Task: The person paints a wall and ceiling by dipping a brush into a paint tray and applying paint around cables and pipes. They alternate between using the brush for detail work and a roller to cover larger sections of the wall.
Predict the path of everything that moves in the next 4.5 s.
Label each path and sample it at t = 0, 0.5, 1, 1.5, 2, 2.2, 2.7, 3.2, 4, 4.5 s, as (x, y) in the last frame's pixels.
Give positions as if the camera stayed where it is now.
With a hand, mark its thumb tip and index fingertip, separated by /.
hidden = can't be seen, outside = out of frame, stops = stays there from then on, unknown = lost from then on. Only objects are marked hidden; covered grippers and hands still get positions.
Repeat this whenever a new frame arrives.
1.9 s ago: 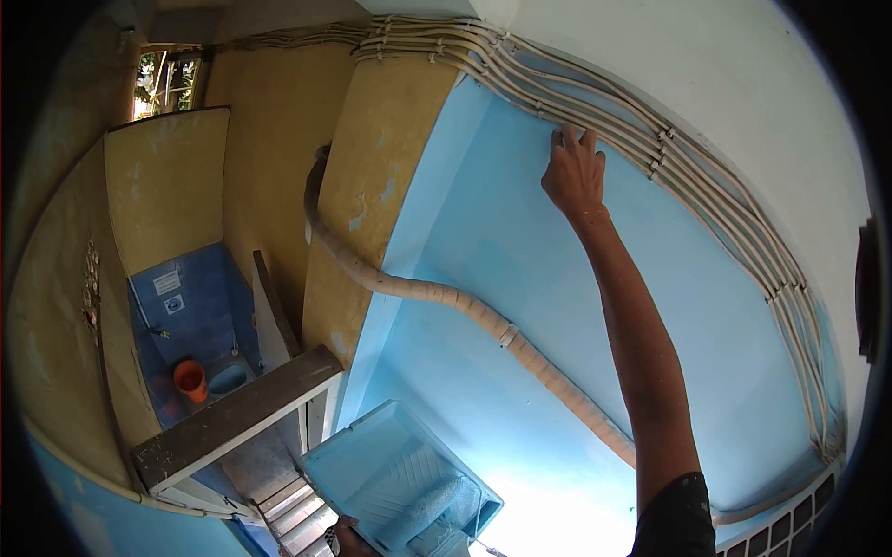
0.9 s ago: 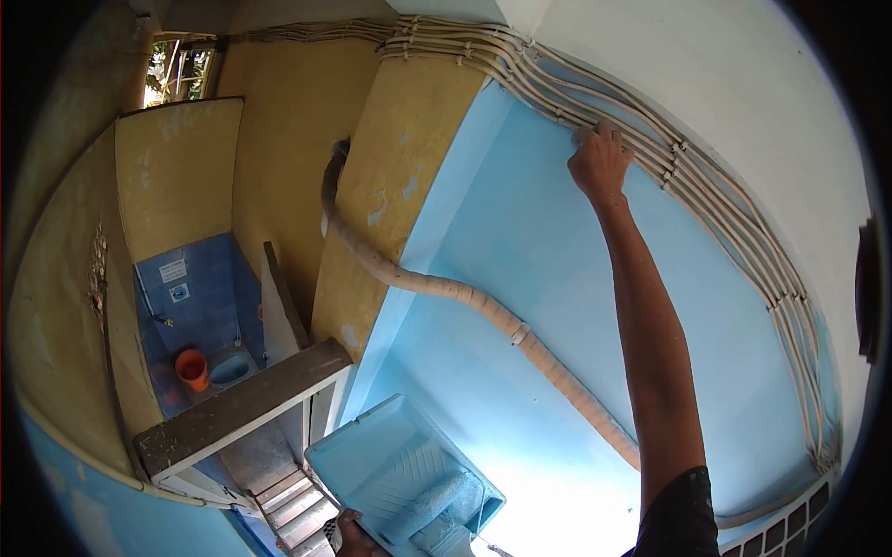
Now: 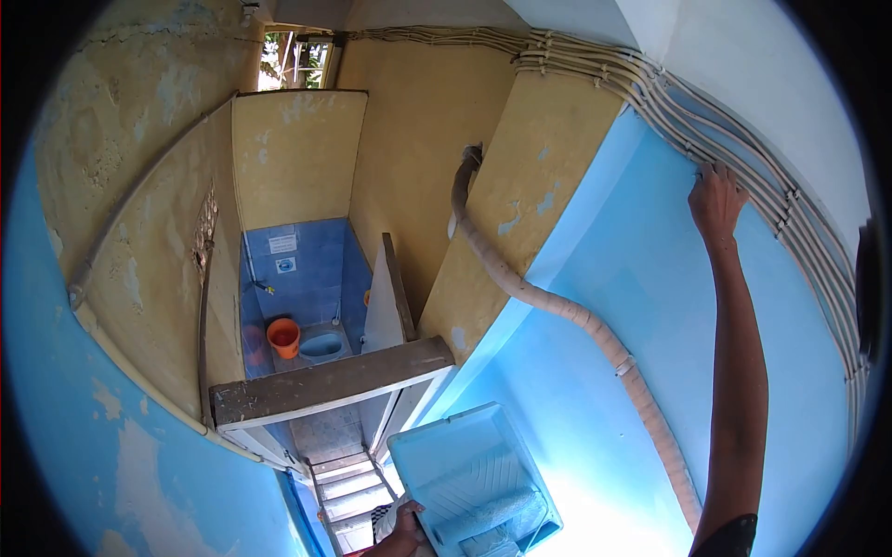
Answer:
paint roller: (485, 517) (481, 517) (483, 518) (483, 518) (482, 519) (483, 517) (482, 516) (485, 517) (489, 514) (477, 499)
left hand: (420, 508)/(434, 493) (416, 508)/(429, 490) (417, 509)/(433, 488) (417, 509)/(432, 489) (416, 508)/(431, 487) (416, 508)/(431, 487) (416, 508)/(432, 488) (418, 507)/(434, 486) (422, 505)/(437, 479) (403, 488)/(413, 469)
right hand: (707, 176)/(705, 173) (710, 192)/(703, 181) (717, 183)/(711, 178) (716, 181)/(706, 175) (724, 188)/(714, 182) (730, 194)/(718, 188) (719, 185)/(711, 180) (715, 200)/(706, 192) (595, 555)/(601, 546) outside/(616, 547)

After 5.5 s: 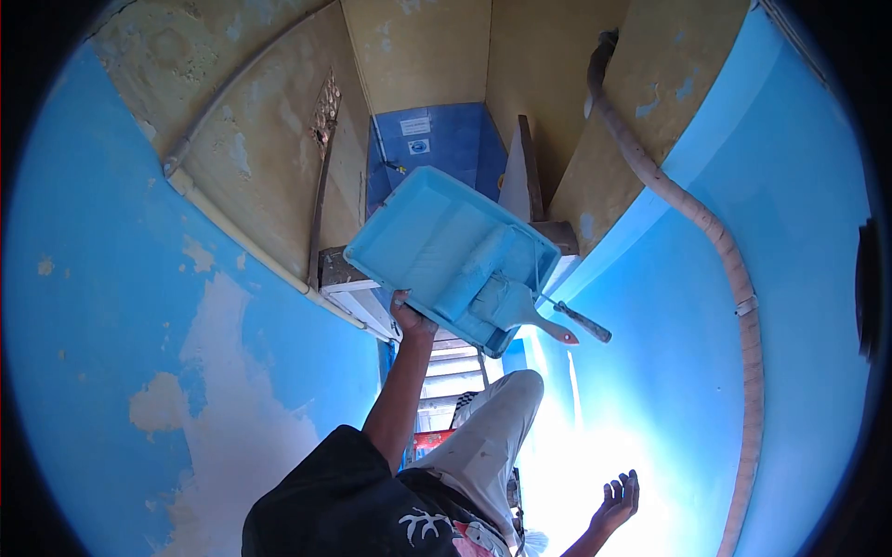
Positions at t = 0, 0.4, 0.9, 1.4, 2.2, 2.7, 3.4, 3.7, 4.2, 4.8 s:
blue paint tray: (453, 259) (423, 247) (424, 245) (425, 247) (435, 247) (436, 248) (436, 247) (434, 247) (432, 246) (440, 253)
wide paintbrush: (517, 308) (499, 273) (498, 259) (497, 259) (506, 249) (508, 250) (508, 250) (507, 249) (507, 249) (511, 274)
paint roller: (472, 273) (447, 255) (450, 248) (450, 249) (459, 246) (460, 246) (460, 246) (460, 246) (459, 245) (462, 257)
left hand: (409, 291)/(417, 265) (396, 292)/(397, 269) (406, 294)/(403, 270) (407, 289)/(406, 272) (431, 292)/(427, 281) (434, 294)/(430, 284) (422, 291)/(426, 283) (415, 292)/(419, 284) (420, 295)/(420, 285) (413, 307)/(413, 300)
right hand: (632, 480)/(633, 470) (626, 484)/(627, 476) (618, 484)/(618, 477) (610, 481)/(610, 474) (607, 484)/(607, 476) (601, 479)/(602, 471) (571, 406)/(570, 399) (542, 301)/(566, 297) (528, 240)/(533, 247) (534, 271)/(529, 267)

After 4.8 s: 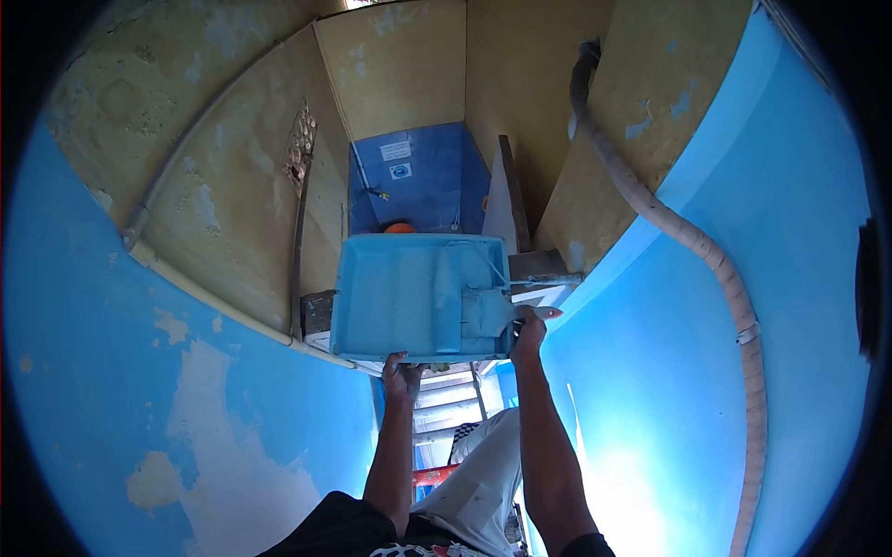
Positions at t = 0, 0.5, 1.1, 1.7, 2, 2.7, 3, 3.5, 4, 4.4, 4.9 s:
blue paint tray: (424, 297) (452, 296) (498, 293) (495, 284) stops
wide paintbrush: (499, 313) (507, 351) (519, 356) (501, 350) (487, 342) (497, 344) (522, 335) (551, 286) (506, 247) (486, 255) (527, 246)
paint roller: (447, 299) (469, 309) (506, 307) (497, 298) stops
greenish rag: (431, 368) (435, 346) (440, 324) (452, 359) (455, 364) (463, 375) (455, 372) (449, 373) (402, 346) (416, 334) (411, 345)
left hand: (400, 354)/(399, 347) (396, 326)/(400, 316) (436, 278)/(443, 284) (452, 328)/(462, 331) (438, 314)/(450, 325) (446, 336)/(457, 340) (445, 333)/(455, 336) (442, 335)/(453, 338) (402, 319)/(392, 314) (427, 302)/(415, 299) (420, 296)/(411, 296)
right hand: (523, 308)/(518, 303) (536, 358)/(522, 348) (545, 370)/(527, 368) (524, 364)/(514, 360) (505, 359)/(498, 358) (512, 356)/(513, 356) (531, 342)/(537, 339) (552, 294)/(560, 285) (516, 252)/(510, 242) (497, 258)/(489, 250) (550, 246)/(550, 243)

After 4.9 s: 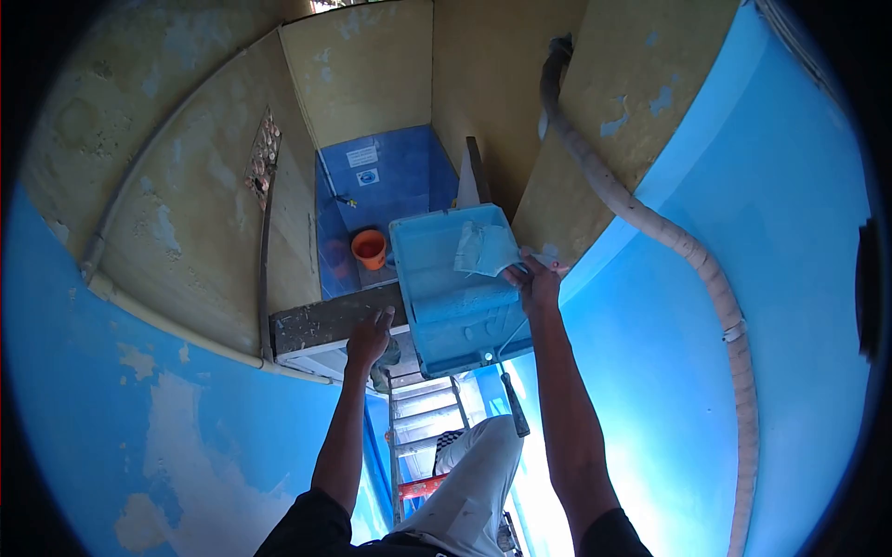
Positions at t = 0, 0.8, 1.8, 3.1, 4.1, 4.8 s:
wide paintbrush: (499, 252) (745, 281) (729, 189) (714, 192) (690, 195) (724, 204)
greenish rag: (385, 361) (386, 374) (459, 395) (546, 390) (609, 400) (614, 385)
left hand: (391, 310)/(381, 310) (394, 325)/(379, 321) (488, 361)/(474, 351) (588, 368)/(572, 328) (654, 376)/(636, 330) (645, 359)/(635, 327)
right hand: (523, 251)/(523, 248) (758, 302)/(764, 291) (704, 217)/(708, 199) (715, 189)/(718, 175) (690, 199)/(697, 184) (725, 212)/(722, 195)

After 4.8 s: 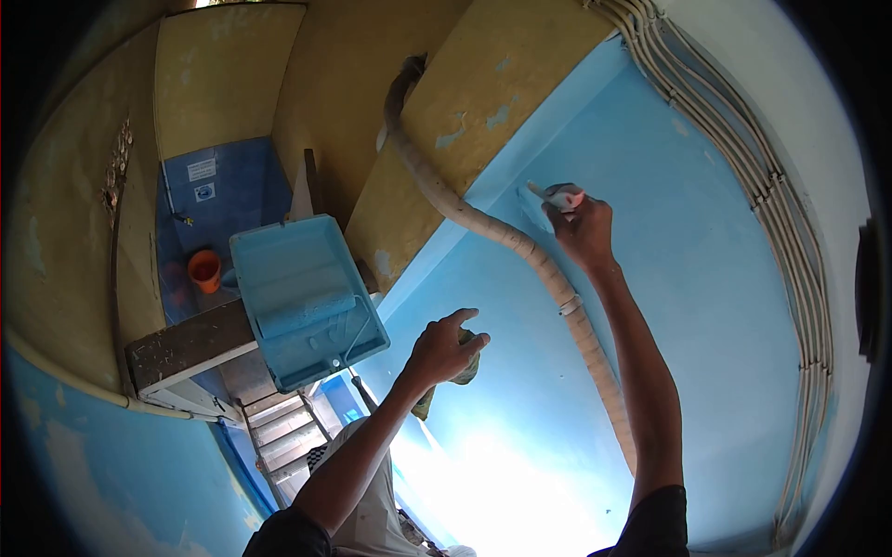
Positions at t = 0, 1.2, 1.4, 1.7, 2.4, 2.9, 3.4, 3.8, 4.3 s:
wide paintbrush: (551, 201) (528, 283) (478, 296) (480, 259) (503, 272) (594, 235) (551, 193) (554, 189) (612, 124)
greenish rag: (463, 366) (453, 451) (441, 471) (418, 472) (414, 475) (417, 475) (419, 473) (477, 323) (404, 278)
left hand: (487, 338)/(473, 313) (476, 432)/(466, 418) (461, 454)/(451, 444) (438, 458)/(427, 449) (435, 460)/(422, 451) (438, 462)/(425, 453) (440, 457)/(428, 447) (496, 322)/(474, 279) (477, 240)/(446, 206)
right hand: (551, 207)/(548, 193) (526, 317)/(525, 304) (476, 337)/(475, 320) (468, 296)/(473, 278) (472, 321)/(495, 299) (600, 242)/(600, 233) (557, 196)/(550, 187) (563, 189)/(557, 179) (549, 152)/(571, 144)

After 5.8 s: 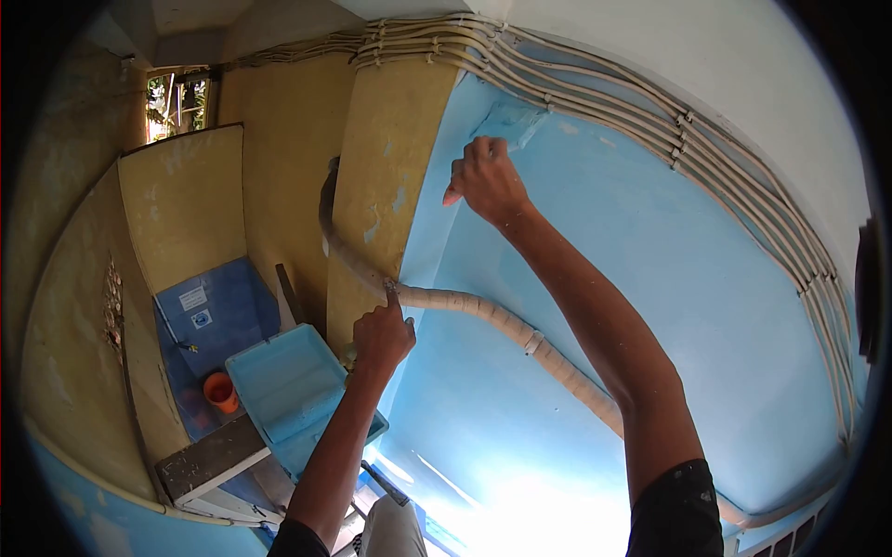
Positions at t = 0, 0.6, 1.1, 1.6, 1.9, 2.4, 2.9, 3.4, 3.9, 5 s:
wide paintbrush: (502, 135) (479, 201) (640, 184) (592, 168) (705, 244) (623, 261) (540, 241) (584, 355) (350, 370) (334, 350)
greenish rag: (351, 356) (353, 356) hidden hidden hidden (334, 352) (341, 341) (348, 331) stops
left hand: (411, 323)/(386, 284) (411, 323)/(386, 282) (405, 325)/(385, 284) (398, 324)/(384, 284) (394, 324)/(385, 285) (396, 325)/(385, 283) (396, 322)/(386, 284) (365, 308)/(379, 288) stops
right hand: (447, 191)/(474, 169) (482, 216)/(486, 210) (623, 194)/(630, 184) (602, 169)/(607, 164) (687, 254)/(689, 240) (626, 275)/(627, 277) (525, 265)/(525, 255) (579, 378)/(584, 378) (352, 377)/(350, 366) (312, 353)/(319, 345)

